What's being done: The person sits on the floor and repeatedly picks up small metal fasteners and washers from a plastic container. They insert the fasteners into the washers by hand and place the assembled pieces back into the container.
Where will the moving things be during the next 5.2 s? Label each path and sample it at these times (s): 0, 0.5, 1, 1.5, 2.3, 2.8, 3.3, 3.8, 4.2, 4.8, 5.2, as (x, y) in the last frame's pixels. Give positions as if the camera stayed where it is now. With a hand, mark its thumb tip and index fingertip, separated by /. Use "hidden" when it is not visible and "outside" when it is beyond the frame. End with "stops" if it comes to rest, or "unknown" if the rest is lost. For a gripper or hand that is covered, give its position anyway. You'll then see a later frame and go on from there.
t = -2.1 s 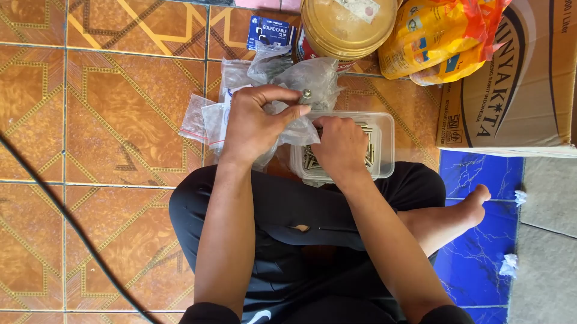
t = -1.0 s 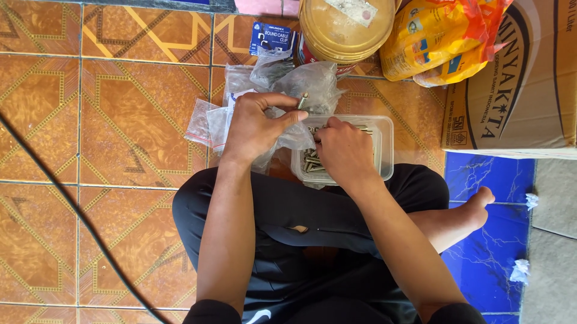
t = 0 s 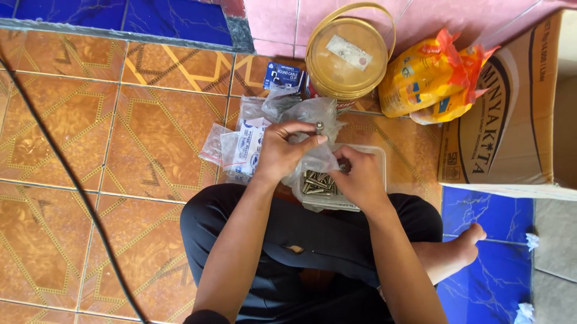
small translucent plastic bag: (317, 160) (350, 171) (349, 168) (346, 168) (344, 167) (346, 166) (343, 162) (331, 152) (334, 143) (338, 143) (351, 148)
metal screw: (319, 128) (353, 150) (349, 151) hidden hidden hidden hidden hidden hidden hidden hidden
metal screw: (343, 167) (369, 151) (368, 152) (355, 146) (352, 144) (351, 143) (360, 146) (352, 156) (355, 150) (371, 153) (369, 138)
left hand: (328, 140)/(322, 128) (355, 155)/(358, 144) (351, 153)/(355, 144) (349, 146)/(354, 141) (348, 147)/(351, 141) (349, 151)/(352, 143) (354, 152)/(349, 133) (309, 116)/(322, 122) (304, 113)/(318, 110) (338, 140)/(326, 130) (342, 143)/(336, 137)
right hand: (332, 170)/(332, 162) (360, 152)/(366, 142) (353, 148)/(359, 145) (344, 149)/(355, 139) (343, 146)/(361, 127) (351, 143)/(351, 136) (369, 136)/(372, 134) (345, 154)/(350, 151) (358, 139)/(361, 137) (379, 139)/(378, 137) (362, 135)/(372, 132)

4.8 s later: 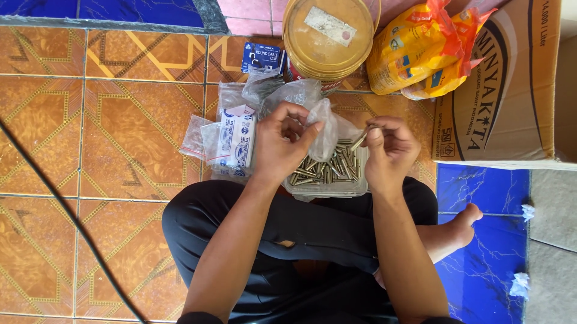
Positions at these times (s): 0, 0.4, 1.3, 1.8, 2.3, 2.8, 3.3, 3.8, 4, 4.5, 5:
small translucent plastic bag: (324, 131) (337, 135) (338, 146) (332, 155) (333, 146) (330, 146) (328, 148) (310, 128) (311, 127) (305, 132) (307, 129)
metal screw: (360, 140) (356, 124) (339, 137) (339, 138) (339, 139) hidden hidden hidden hidden hidden hidden
left hand: (323, 127)/(309, 117) (327, 132)/(321, 125) (332, 144)/(328, 129) (334, 145)/(334, 130) (322, 136)/(327, 116) (318, 135)/(326, 119) (322, 133)/(322, 121) (294, 106)/(294, 100) (298, 107)/(294, 97) (277, 101)/(276, 94) (278, 97)/(283, 113)
right hand: (367, 124)/(366, 122) (349, 122)/(359, 117) (336, 136)/(340, 128) (324, 147)/(327, 140) (335, 140)/(338, 128) (329, 141)/(334, 121) (368, 125)/(368, 112) (340, 143)/(339, 143) (327, 170)/(330, 157) (330, 163)/(332, 154) (329, 184)/(328, 163)

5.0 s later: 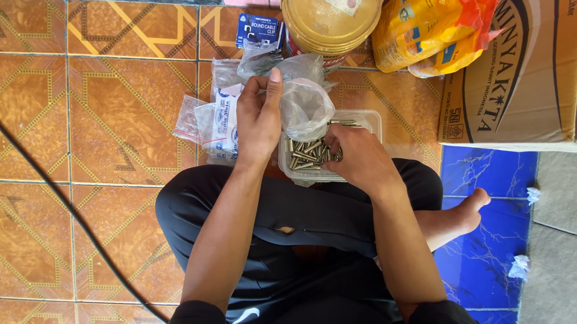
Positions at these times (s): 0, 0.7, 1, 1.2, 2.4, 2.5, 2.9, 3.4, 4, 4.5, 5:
small translucent plastic bag: (305, 109) (310, 97) (310, 97) (311, 99) (323, 95) (319, 86) stops
metal screw: hidden hidden hidden hidden (344, 148) (347, 135) (346, 125) (336, 120) (327, 110) (330, 115) (328, 120)
left hand: (273, 73)/(279, 91) (283, 79)/(278, 111) (275, 74)/(283, 115) (274, 76)/(281, 119) (306, 106)/(323, 119) (326, 114)/(323, 122) (337, 125)/(336, 118) (336, 118)/(333, 104) (313, 98)/(312, 92) (337, 120)/(334, 108) (337, 130)/(331, 116)
right hand: (329, 167)/(328, 146) (334, 157)/(335, 136) (324, 163)/(325, 150) (330, 162)/(331, 150) (342, 164)/(342, 143) (341, 150)/(348, 132) (335, 141)/(352, 117) (329, 132)/(341, 103) (341, 129)/(352, 90) (329, 135)/(344, 101) (322, 126)/(337, 115)

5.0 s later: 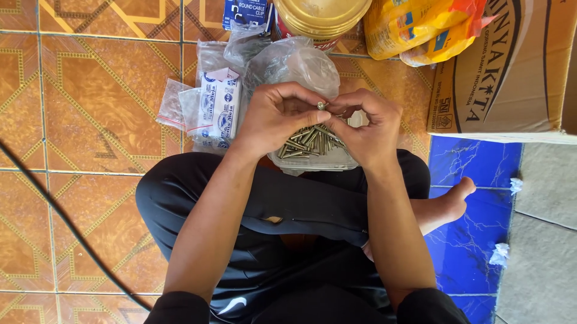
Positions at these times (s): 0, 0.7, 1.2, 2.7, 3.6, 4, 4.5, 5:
metal screw: (321, 106) (289, 75) (290, 75) (292, 75) (316, 92) (320, 101) (304, 77) (287, 65)
left hand: (330, 117)/(325, 102) (301, 84)/(291, 72) (302, 83)/(292, 72) (301, 83)/(293, 73) (316, 104)/(311, 89) (323, 109)/(319, 97) (308, 91)/(300, 76) (294, 77)/(283, 65)
right hand: (314, 112)/(331, 101) (290, 130)/(295, 114) (289, 122)/(290, 116) (281, 123)/(287, 123) (330, 104)/(338, 92) (320, 100)/(324, 88) (295, 119)/(302, 117) (280, 120)/(284, 123)

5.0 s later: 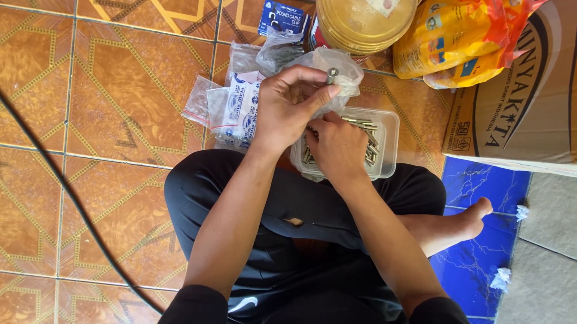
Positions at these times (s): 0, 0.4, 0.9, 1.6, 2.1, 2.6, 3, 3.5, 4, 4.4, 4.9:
metal screw: (332, 76) (334, 77) (335, 80) (368, 120) (365, 122) hidden hidden hidden hidden hidden hidden
left hand: (337, 88)/(327, 75) (340, 91)/(330, 78) (342, 93)/(332, 80) (370, 128)/(369, 113) (372, 130)/(369, 116) (371, 127)/(370, 119) (373, 127)/(371, 115) (365, 126)/(372, 117) (365, 124)/(372, 116) (367, 126)/(372, 117) (366, 122)/(370, 116)
right hand: (309, 127)/(313, 131) (313, 126)/(314, 131) (312, 125)/(315, 129) (370, 122)/(381, 113) (364, 121)/(377, 103) (359, 125)/(377, 119) (364, 121)/(375, 112) (364, 120)/(376, 110) (362, 121)/(375, 111) (360, 123)/(375, 114) (355, 124)/(372, 107)

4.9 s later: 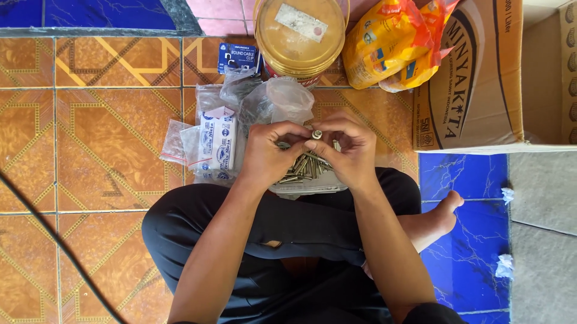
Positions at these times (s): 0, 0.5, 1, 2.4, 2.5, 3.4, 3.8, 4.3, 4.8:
small translucent plastic bag: (289, 101) (289, 101) (289, 101) (291, 102) (292, 104) (303, 132) (318, 128) (311, 118) (313, 132)
metal screw: (316, 135) (316, 132) (317, 133) (329, 117) (331, 116) hidden hidden hidden hidden
left hand: (314, 138)/(315, 133) (312, 134)/(314, 130) (313, 136)/(312, 131) (294, 93)/(278, 75) (286, 108)/(277, 95) (286, 136)/(299, 112) (298, 141)/(305, 109) (299, 131)/(293, 96) (275, 141)/(285, 146)
right hand: (303, 142)/(314, 125) (304, 137)/(319, 126) (306, 138)/(316, 127) (335, 115)/(341, 108) (338, 115)/(345, 107) (308, 126)/(315, 109) (339, 116)/(350, 109) (340, 122)/(350, 107) (304, 172)/(317, 171)

